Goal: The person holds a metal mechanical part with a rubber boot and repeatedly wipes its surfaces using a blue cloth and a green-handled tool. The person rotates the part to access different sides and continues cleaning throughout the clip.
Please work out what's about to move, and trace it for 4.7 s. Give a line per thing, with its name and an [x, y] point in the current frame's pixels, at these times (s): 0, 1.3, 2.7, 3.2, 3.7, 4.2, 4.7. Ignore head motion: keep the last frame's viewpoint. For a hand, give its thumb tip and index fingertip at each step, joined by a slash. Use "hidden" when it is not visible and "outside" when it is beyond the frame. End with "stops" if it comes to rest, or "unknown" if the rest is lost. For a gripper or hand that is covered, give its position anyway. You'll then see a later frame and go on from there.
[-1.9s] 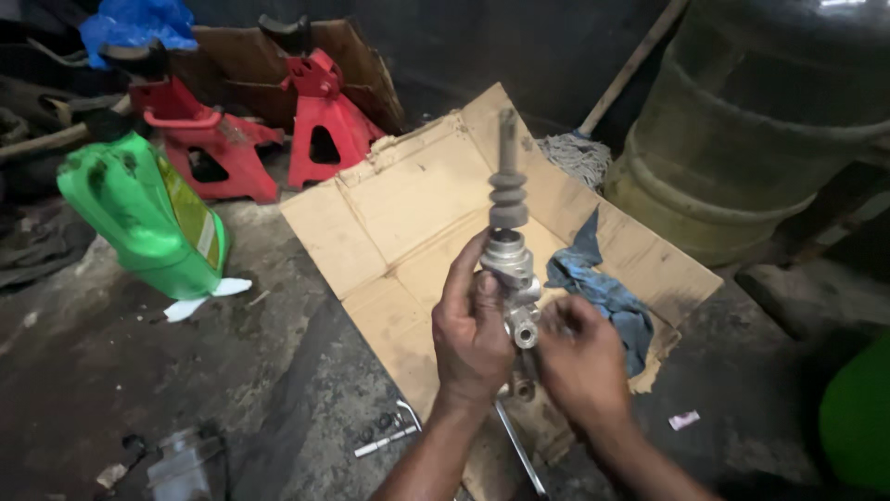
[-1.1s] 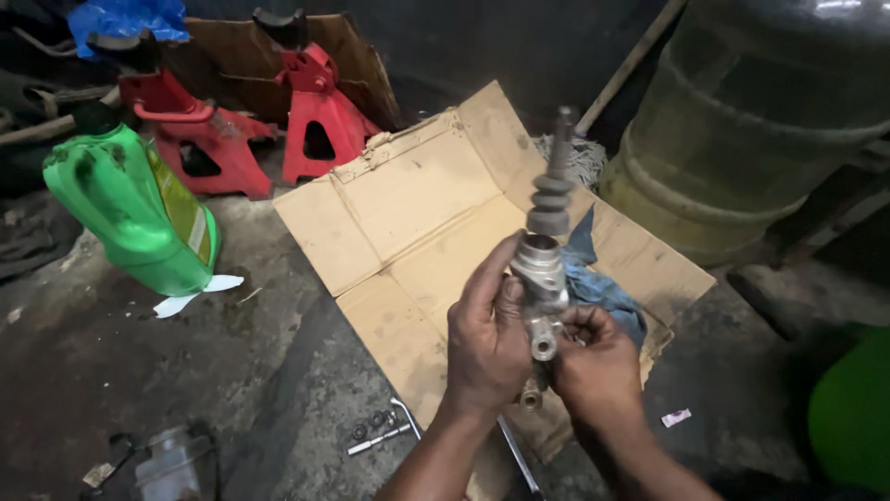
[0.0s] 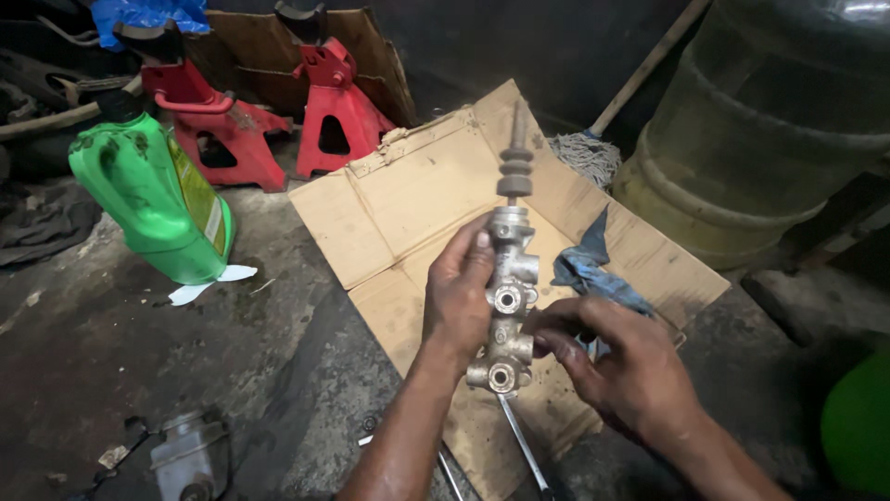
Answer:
metal master cylinder with rubber boot: [509, 274] [505, 274] [510, 272] [509, 268] [498, 277] [467, 267] [484, 271]
green and brown sandpaper piece: [548, 340] [541, 304] hidden hidden [543, 353] [552, 325] [532, 358]
left hand: [484, 235]/[503, 213] [481, 239]/[485, 220] [486, 240]/[500, 227] [485, 232]/[499, 213] [473, 235]/[482, 204] [440, 235]/[473, 223] [438, 249]/[481, 237]
right hand: [550, 340]/[536, 319] [557, 362]/[518, 338] [574, 343]/[541, 327] [576, 334]/[544, 315] [556, 339]/[533, 324] [555, 320]/[550, 293] [551, 342]/[513, 313]

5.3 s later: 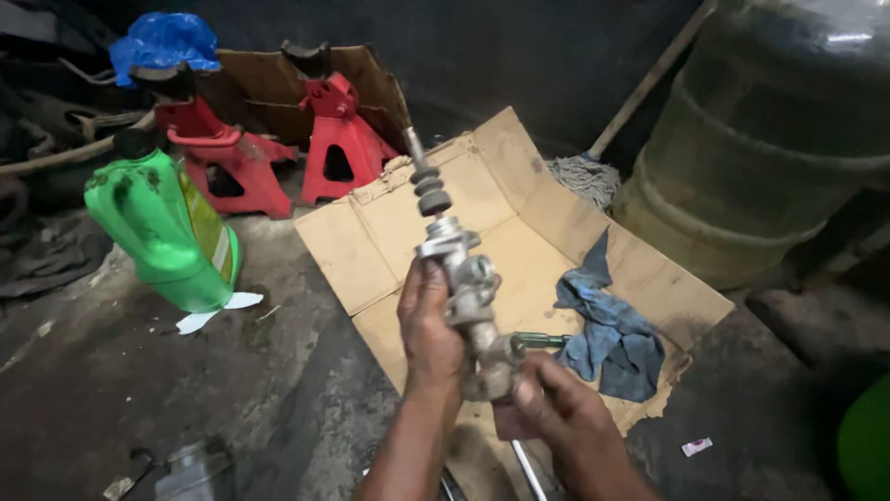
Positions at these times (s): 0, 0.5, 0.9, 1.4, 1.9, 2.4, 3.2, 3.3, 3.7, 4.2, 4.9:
metal master cylinder with rubber boot: [464, 288] [473, 307] [462, 294] [438, 291] [457, 292] [478, 294] [466, 301] [480, 306] [443, 294] [470, 304] [411, 291]
green and brown sandpaper piece: [515, 420] [552, 406] [581, 347] [559, 334] [536, 347] [517, 351] [507, 377] [505, 381] [500, 393] [496, 383] [489, 364]
left hand: [438, 264]/[457, 240] [440, 265]/[481, 256] [435, 262]/[457, 244] [395, 268]/[440, 247] [438, 253]/[479, 264] [518, 290]/[503, 283] [523, 291]/[507, 291] [518, 294]/[503, 293] [507, 282]/[496, 281] [512, 294]/[499, 286] [436, 274]/[445, 274]
right hand: [520, 384]/[502, 373] [562, 331]/[522, 375] [583, 316]/[564, 318] [551, 344]/[542, 317] [541, 380]/[532, 347] [540, 419]/[499, 370] [532, 426]/[503, 374] [513, 428]/[498, 382] [531, 419]/[506, 348] [502, 428]/[510, 394] [479, 426]/[505, 313]

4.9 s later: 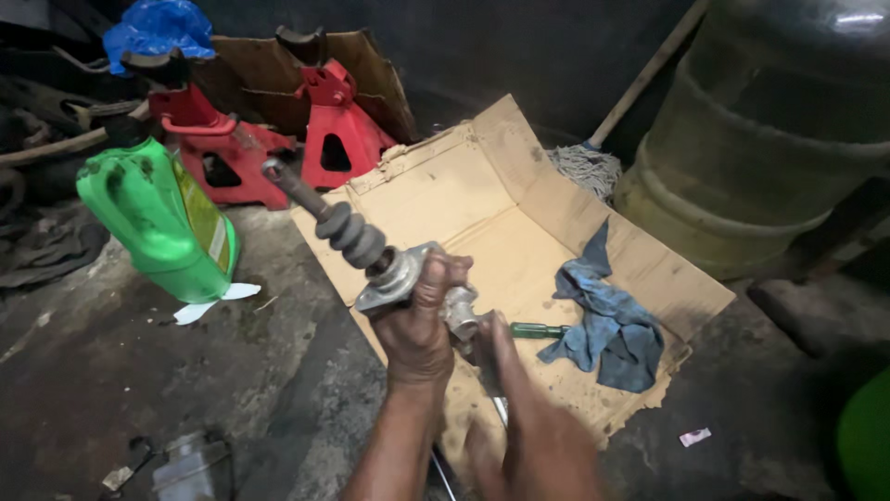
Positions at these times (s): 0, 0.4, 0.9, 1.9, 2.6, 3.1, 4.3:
metal master cylinder with rubber boot: [406, 281] [429, 287] [418, 284] [437, 278] [426, 278] [433, 295] [467, 299]
green and brown sandpaper piece: [485, 355] [497, 355] [486, 373] [482, 302] [486, 329] [494, 321] [536, 358]
left hand: [431, 264]/[441, 264] [482, 266]/[472, 263] [470, 257]/[464, 260] [437, 248]/[470, 290] [442, 245]/[471, 282] [449, 266]/[473, 305] [473, 268]/[501, 321]
right hand: [475, 418]/[502, 304] [474, 448]/[512, 310] [461, 448]/[484, 314] [478, 390]/[492, 310] [469, 403]/[488, 319] [471, 408]/[495, 319] [524, 352]/[522, 343]

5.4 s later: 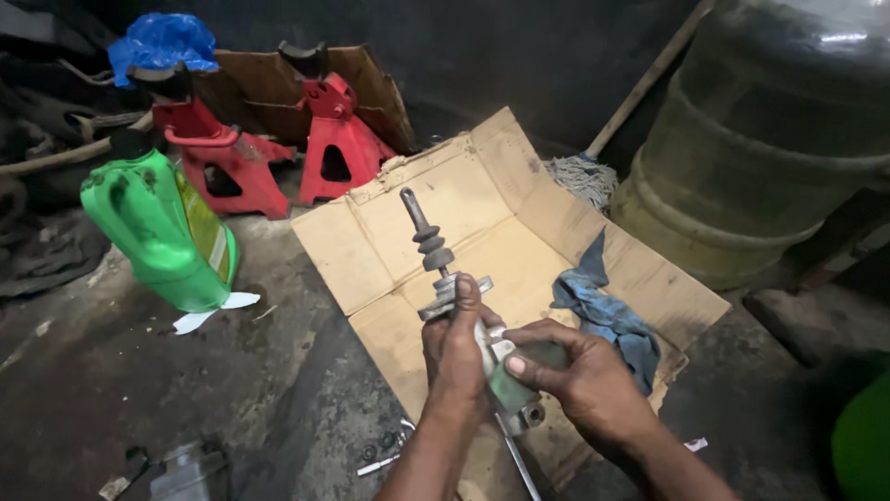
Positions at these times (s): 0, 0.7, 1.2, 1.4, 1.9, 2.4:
metal master cylinder with rubber boot: [459, 306] [476, 314] [471, 310] stops
right hand: [503, 363]/[497, 348] [518, 341]/[510, 351] [510, 346]/[511, 358] [502, 364]/[498, 355] [512, 351]/[514, 356] [511, 358]/[507, 357]

